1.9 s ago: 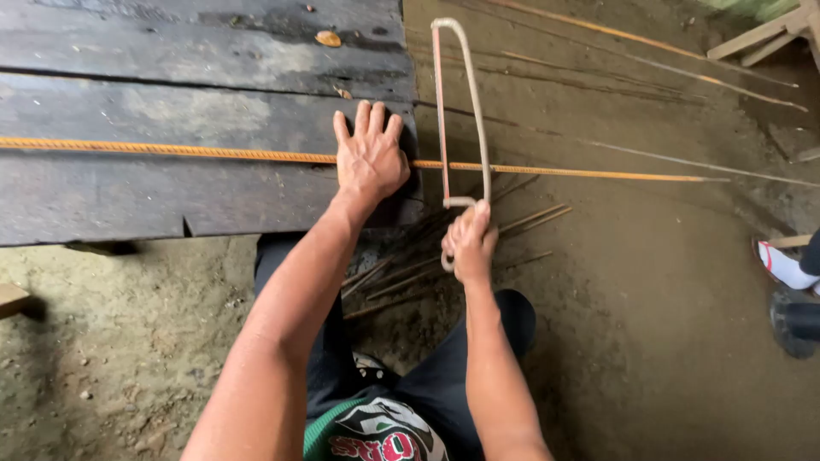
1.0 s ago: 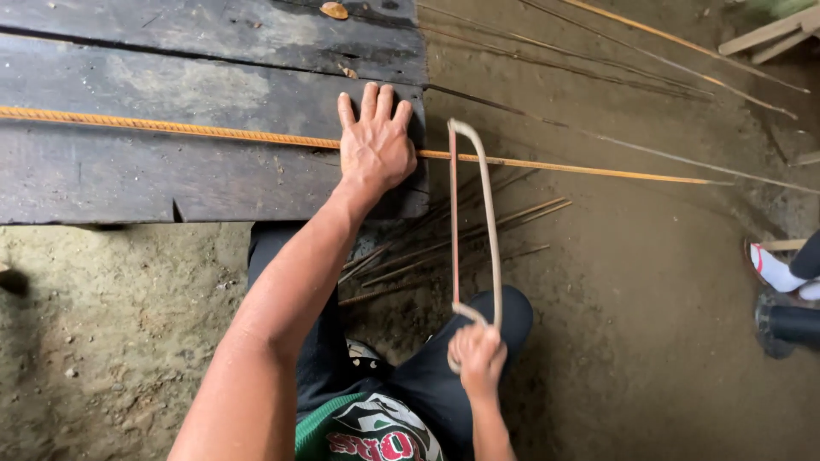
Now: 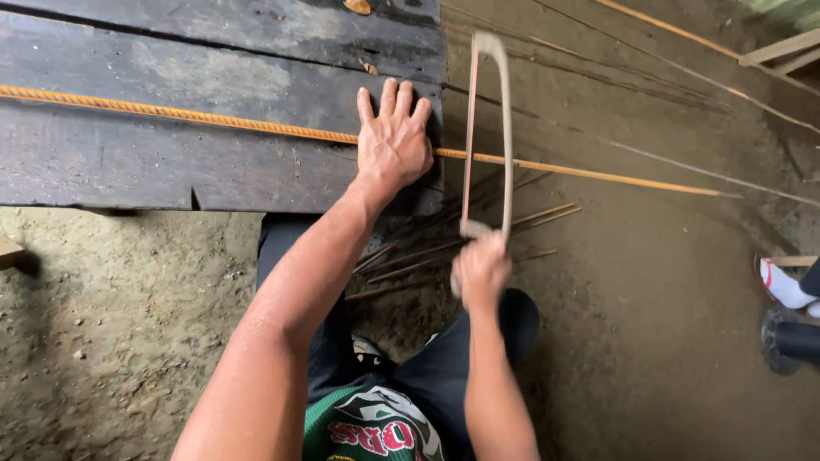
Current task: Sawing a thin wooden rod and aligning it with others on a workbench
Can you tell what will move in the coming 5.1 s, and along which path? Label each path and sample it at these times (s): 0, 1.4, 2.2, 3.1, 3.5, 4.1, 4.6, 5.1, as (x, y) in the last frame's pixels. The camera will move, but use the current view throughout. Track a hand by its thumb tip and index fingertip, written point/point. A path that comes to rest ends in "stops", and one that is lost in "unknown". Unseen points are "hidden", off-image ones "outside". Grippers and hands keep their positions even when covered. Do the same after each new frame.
hacksaw with bent metal frame: (488, 154) (480, 168) (495, 107) (484, 123) (480, 254) (489, 253) (488, 240) (488, 253)
right hand: (499, 250)/(488, 260) (489, 248)/(464, 265) (493, 180)/(462, 193) (492, 200)/(467, 217) (495, 353)/(488, 370) (500, 345)/(494, 373) (496, 334)/(485, 354) (496, 349)/(482, 371)

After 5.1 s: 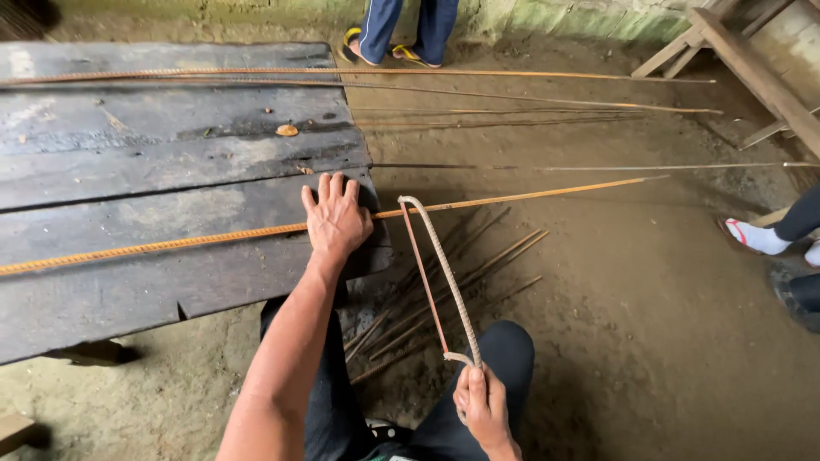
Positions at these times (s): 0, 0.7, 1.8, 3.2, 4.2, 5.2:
hacksaw with bent metal frame: (441, 286) (443, 288) (440, 281) (428, 225) (447, 280) (425, 241)
left hand: (364, 212)/(353, 190) (381, 212)/(369, 216) (359, 215)/(368, 192) (354, 215)/(354, 212) (362, 213)/(362, 215) (361, 214)/(362, 214)
right hand: (473, 370)/(470, 397) (477, 366)/(473, 389) (477, 357)/(480, 381) (450, 288)/(436, 304) (471, 353)/(474, 385) (445, 322)/(439, 347)

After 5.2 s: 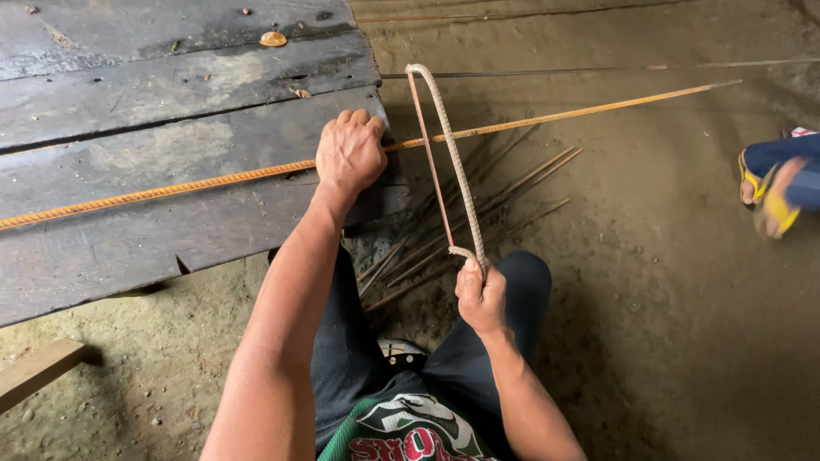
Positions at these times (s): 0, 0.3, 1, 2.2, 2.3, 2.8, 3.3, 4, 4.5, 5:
hacksaw with bent metal frame: (447, 170) (451, 189) (452, 200) (418, 92) (427, 118) (424, 94) (458, 209) (450, 194) (451, 206) (427, 108)
right hand: (469, 261)/(462, 286) (473, 284)/(465, 307) (477, 297)/(470, 324) (455, 156)/(439, 183) (468, 187)/(448, 214) (450, 176)/(433, 187) (483, 290)/(476, 324) (475, 274)/(475, 310) (475, 279)/(465, 317) (447, 194)/(436, 236)

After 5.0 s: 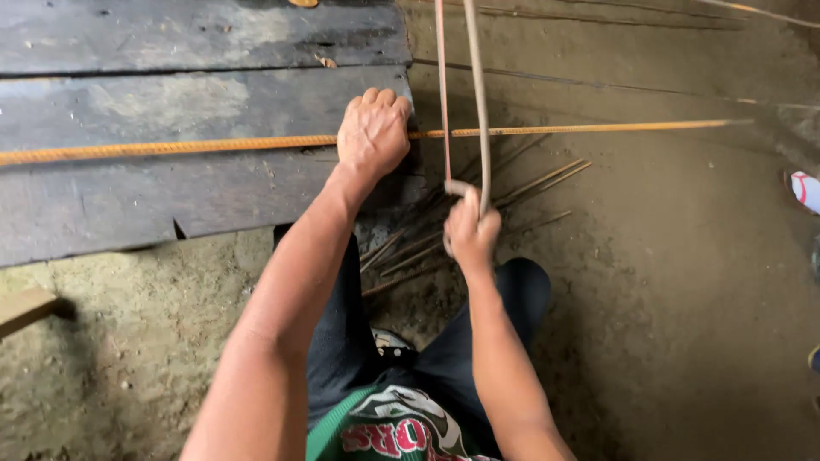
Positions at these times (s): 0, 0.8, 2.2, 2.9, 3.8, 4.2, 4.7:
hacksaw with bent metal frame: (463, 102) (467, 166) (463, 92) (480, 197) (451, 87) (469, 158) (465, 144)
left hand: (396, 124)/(399, 121) (399, 124)/(400, 122) (390, 123)/(391, 119) (384, 126)/(382, 122) (392, 120)/(392, 118) stops
right hand: (469, 195)/(451, 237) (472, 256)/(452, 292) (469, 190)/(453, 208) (498, 294)/(478, 294) (476, 170)/(449, 187) (498, 247)/(489, 276) (492, 242)/(474, 253)

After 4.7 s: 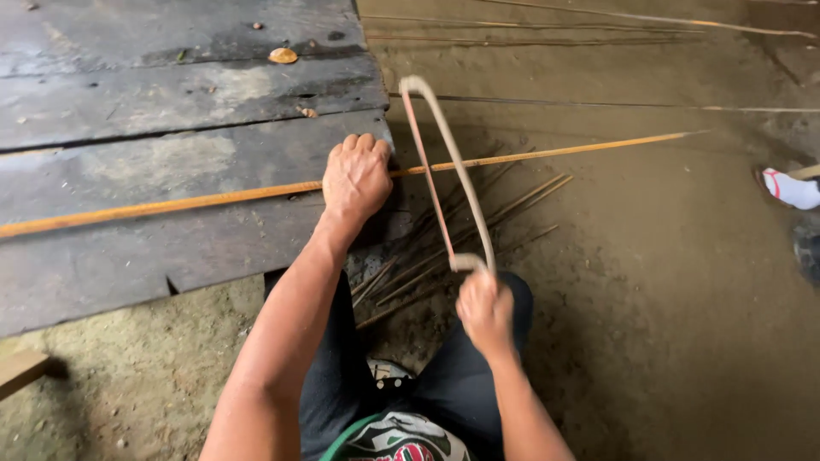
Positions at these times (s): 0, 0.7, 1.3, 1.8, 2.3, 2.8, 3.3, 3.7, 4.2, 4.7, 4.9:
hacksaw with bent metal frame: (448, 182) (454, 192) (434, 128) (440, 145) (466, 252) (443, 163) (437, 112) (461, 231) (445, 164) (440, 114) (441, 137)
right hand: (483, 274)/(467, 286) (484, 287)/(482, 319) (462, 213)/(451, 240) (462, 236)/(459, 263) (502, 344)/(485, 378) (469, 252)/(453, 278) (464, 196)/(449, 234) (489, 320)/(481, 357) (467, 253)/(457, 287) (468, 205)/(455, 242) (466, 227)/(449, 263)

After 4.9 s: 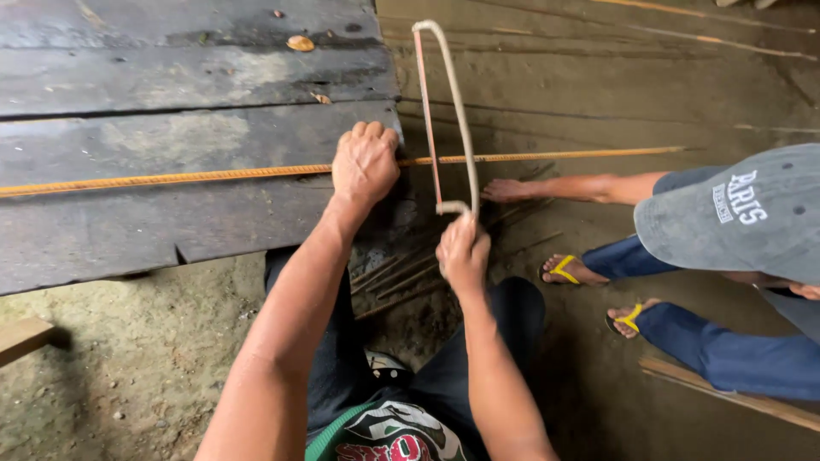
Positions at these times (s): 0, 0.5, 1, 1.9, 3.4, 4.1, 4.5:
hacksaw with bent metal frame: (448, 128) (446, 106) (468, 226) (451, 133) (442, 96) (447, 115) (464, 226)
right hand: (468, 219)/(450, 253) (464, 199)/(447, 230) (493, 316)/(486, 343) (472, 221)/(455, 251) (468, 176)/(451, 212) (479, 198)/(464, 236) (485, 302)/(474, 342)

